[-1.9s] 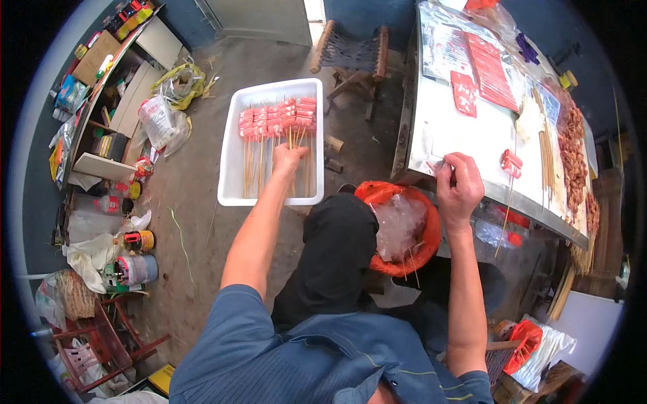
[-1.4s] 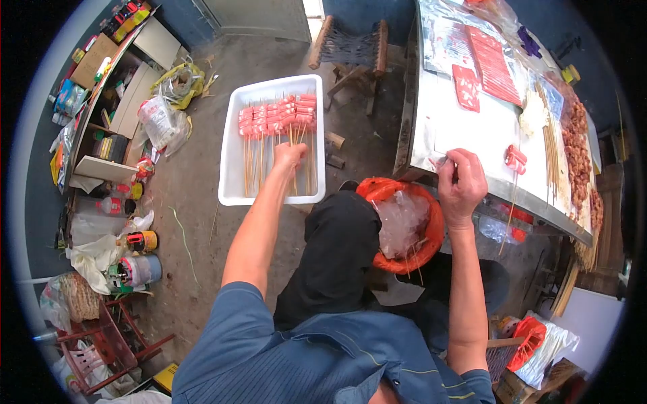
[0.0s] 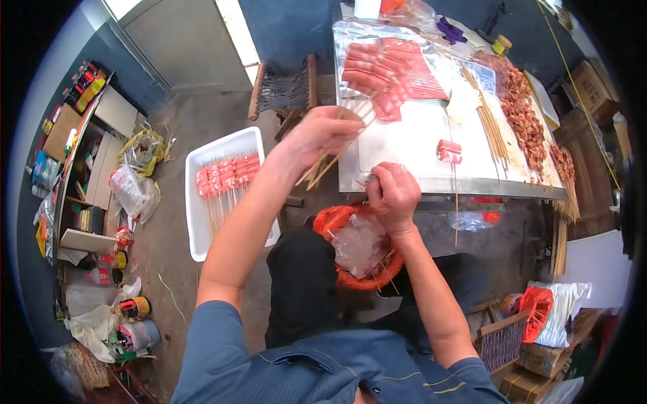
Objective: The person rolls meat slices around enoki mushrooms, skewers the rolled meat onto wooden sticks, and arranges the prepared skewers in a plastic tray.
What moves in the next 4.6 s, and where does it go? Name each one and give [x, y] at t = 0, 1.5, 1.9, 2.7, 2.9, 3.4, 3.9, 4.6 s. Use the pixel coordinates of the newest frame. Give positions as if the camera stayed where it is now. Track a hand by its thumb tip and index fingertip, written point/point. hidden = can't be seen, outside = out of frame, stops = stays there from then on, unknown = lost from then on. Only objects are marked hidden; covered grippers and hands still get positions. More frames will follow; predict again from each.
bunch of meat roll skewers: [366, 83] [389, 106] stops
bunch of meat roll skewers: [213, 183] [217, 183] [214, 175] [366, 36] [401, 38] [395, 54] [374, 55] [374, 55]
left hand: [360, 125]/[359, 125] [223, 206]/[211, 205] [214, 197]/[207, 196] [335, 66]/[325, 64] [375, 54]/[365, 52] [381, 75]/[387, 53] [203, 185]/[203, 185] [208, 200]/[206, 199]

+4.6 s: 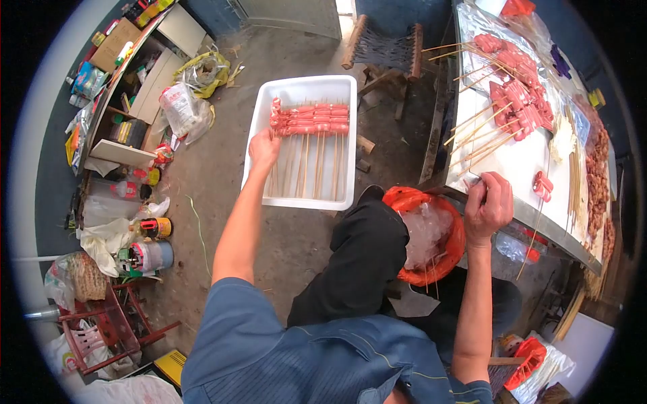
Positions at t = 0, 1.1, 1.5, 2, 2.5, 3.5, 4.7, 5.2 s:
small bunch of meat roll skewers: [276, 119] [278, 167] [279, 174] [271, 170] stops
small bunch of meat roll skewers: hidden hidden hidden hidden [291, 128] [292, 166] [291, 174] [291, 174]
small bunch of meat roll skewers: hidden hidden hidden hidden hidden hidden [314, 123] [300, 157]
left hand: [275, 139]/[272, 136] [270, 147]/[273, 145] [280, 167]/[278, 164] [281, 174]/[283, 162] [307, 139]/[301, 138] [288, 145]/[288, 144] [314, 137]/[311, 136] [281, 141]/[282, 142]

